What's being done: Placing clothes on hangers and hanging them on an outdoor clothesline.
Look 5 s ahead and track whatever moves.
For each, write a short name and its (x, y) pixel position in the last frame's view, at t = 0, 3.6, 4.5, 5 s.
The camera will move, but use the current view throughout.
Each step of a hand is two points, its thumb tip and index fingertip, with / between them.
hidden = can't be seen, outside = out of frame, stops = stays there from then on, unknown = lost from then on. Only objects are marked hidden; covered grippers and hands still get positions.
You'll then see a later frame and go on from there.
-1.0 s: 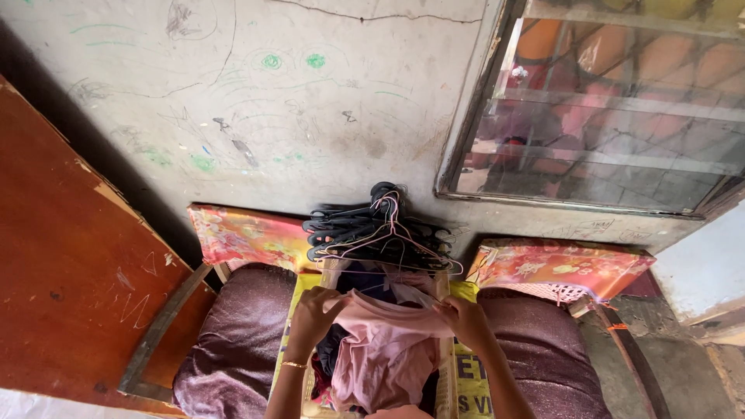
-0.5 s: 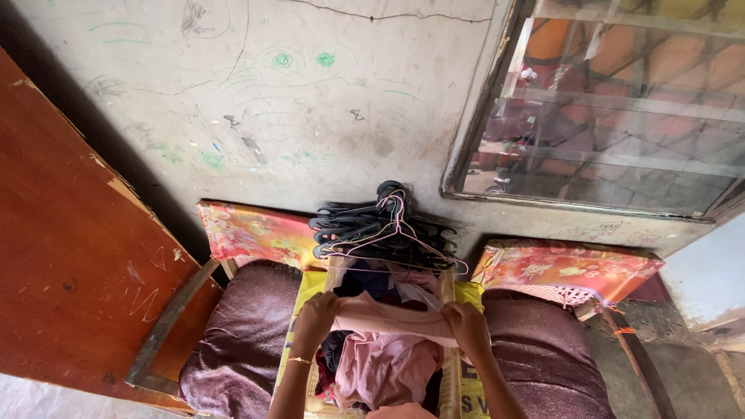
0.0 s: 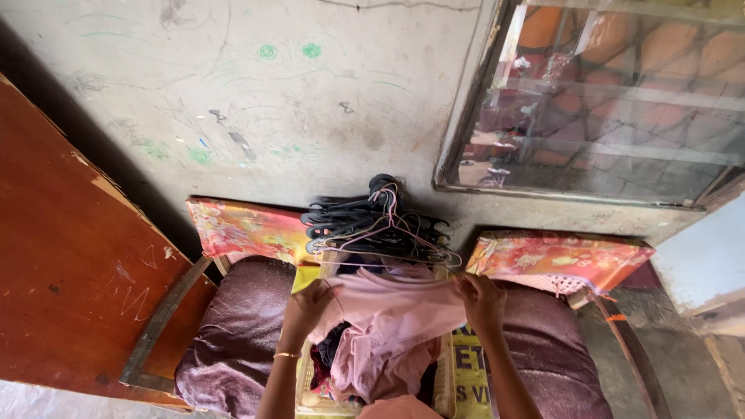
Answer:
pink child's T-shirt: (390, 326) (373, 340) (388, 319) (371, 311)
thin black wire hanger: hidden hidden (400, 257) (372, 243)
left hand: (333, 288)/(324, 301) (264, 340)/(272, 287) (371, 281)/(367, 265) (324, 260)/(321, 257)
right hand: (455, 280)/(459, 277) (540, 304)/(535, 302) (433, 280)/(427, 272) (434, 270)/(432, 264)

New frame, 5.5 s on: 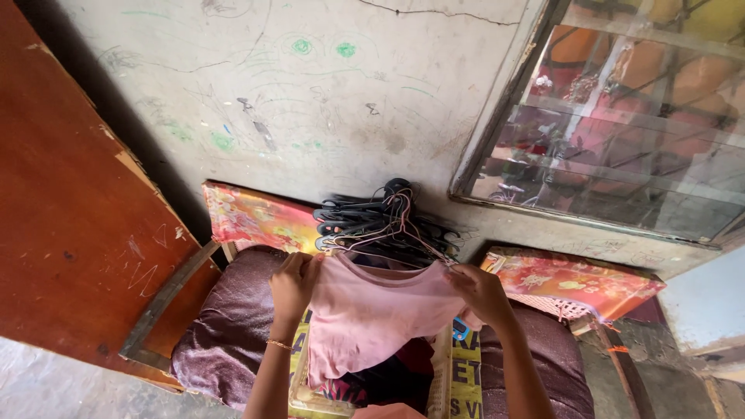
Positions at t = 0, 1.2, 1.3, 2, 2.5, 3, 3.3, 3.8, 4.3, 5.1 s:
pink child's T-shirt: (382, 310) outside hidden hidden hidden hidden hidden hidden hidden hidden
thin black wire hanger: (384, 240) outside hidden hidden hidden hidden hidden hidden hidden hidden
left hand: (322, 258)/(313, 268) outside unknown
right hand: (447, 282)/(446, 271) outside outside unknown

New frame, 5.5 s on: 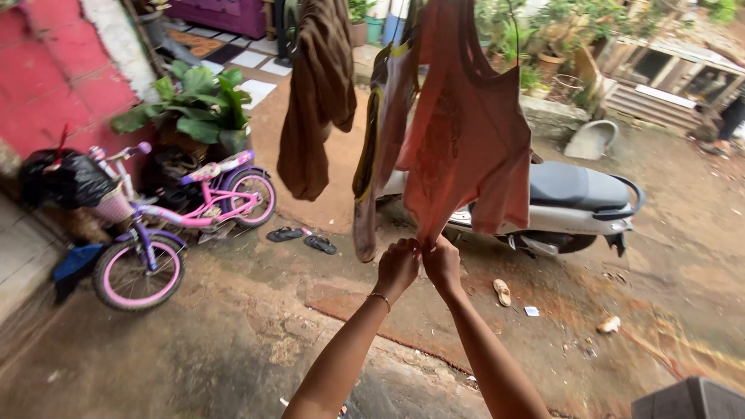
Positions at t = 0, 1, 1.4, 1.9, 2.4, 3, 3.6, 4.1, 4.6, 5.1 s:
pink child's T-shirt: (463, 134) (438, 254) (438, 254) (438, 254) hidden hidden hidden hidden hidden hidden
left hand: (418, 256)/(417, 251) outside outside outside outside unknown
right hand: (419, 240)/(426, 245) outside/(246, 395) outside outside outside unknown

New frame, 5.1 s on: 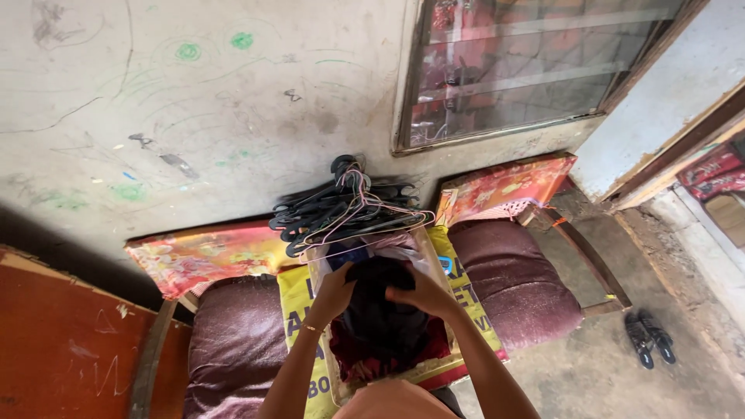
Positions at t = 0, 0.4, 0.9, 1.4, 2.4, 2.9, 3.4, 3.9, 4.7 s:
black shorts: (382, 308) (384, 308) (378, 303) (377, 308) (383, 287) (368, 282) (384, 292) (392, 299) (372, 293)
left hand: (360, 283)/(359, 267) (366, 287)/(359, 273) (354, 276)/(356, 268) (339, 269)/(336, 281) (364, 303)/(356, 313) (325, 249)/(322, 249) (340, 284)/(339, 275) (373, 269)/(362, 285) (310, 258)/(317, 267)
right hand: (382, 296)/(391, 275) (407, 273)/(402, 261) (398, 267)/(407, 248) (419, 249)/(418, 251) (412, 278)/(412, 275) (405, 266)/(400, 257) (430, 242)/(429, 243) (380, 302)/(368, 282) (414, 278)/(414, 261)

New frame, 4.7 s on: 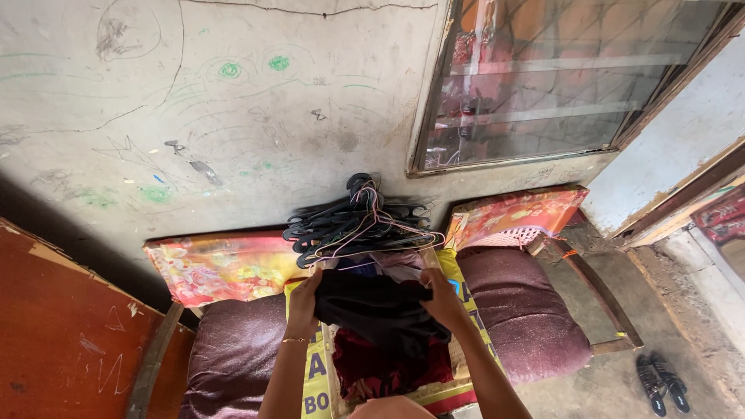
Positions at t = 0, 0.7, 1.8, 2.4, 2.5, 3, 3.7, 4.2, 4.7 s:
black shorts: (378, 308) (400, 311) (388, 314) (377, 328) (373, 325) (374, 318) (387, 333) (386, 328) (382, 318)
pink wire hanger: (374, 230) (374, 230) (374, 230) (374, 230) (374, 230) (374, 230) (374, 230) (374, 230) (380, 250)
left hand: (321, 268)/(326, 278) (375, 299)/(370, 279) (338, 269)/(336, 267) (352, 269)/(341, 289) (336, 268)/(319, 291) (321, 272)/(317, 270) (339, 297)/(327, 315) (335, 308)/(341, 305) (339, 302)/(349, 299)
right hand: (421, 296)/(422, 279) (422, 271)/(420, 273) (441, 318)/(455, 312) (408, 332)/(402, 312) (422, 319)/(414, 304) (443, 280)/(451, 273) (452, 288)/(451, 273) (373, 234)/(378, 216) (369, 227)/(371, 227)

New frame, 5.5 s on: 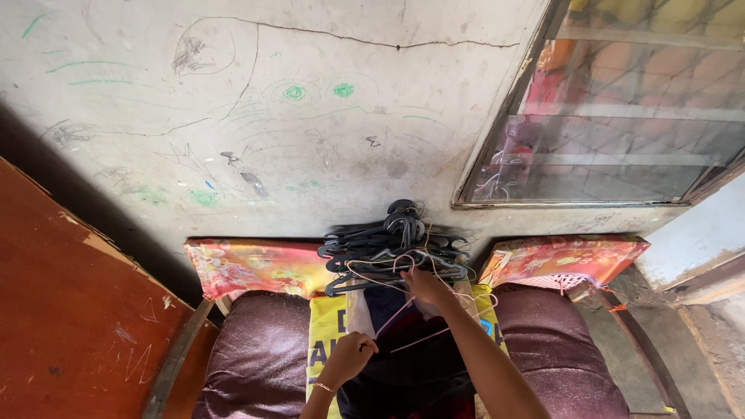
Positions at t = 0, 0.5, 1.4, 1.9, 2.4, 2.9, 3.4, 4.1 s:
black shorts: (413, 372) (411, 370) (406, 361) (411, 364) (411, 332) (414, 352) (411, 331) (415, 334)
pink wire hanger: (424, 312) (437, 257) (408, 314) (420, 305) (452, 294) (450, 300) (418, 275) (427, 292)
left hand: (368, 346)/(377, 354) (365, 329)/(376, 345) (341, 319)/(357, 296) (383, 305)/(369, 281) (343, 320)/(328, 301) (392, 290)/(385, 291) (358, 273)/(353, 278) (342, 288)/(340, 287)
right hand: (406, 285)/(411, 279) (464, 250)/(460, 245) (446, 301)/(445, 302) (420, 306)/(421, 300) (453, 285)/(451, 281) (453, 300)/(455, 270) (492, 310)/(488, 290) (489, 307)/(486, 299)

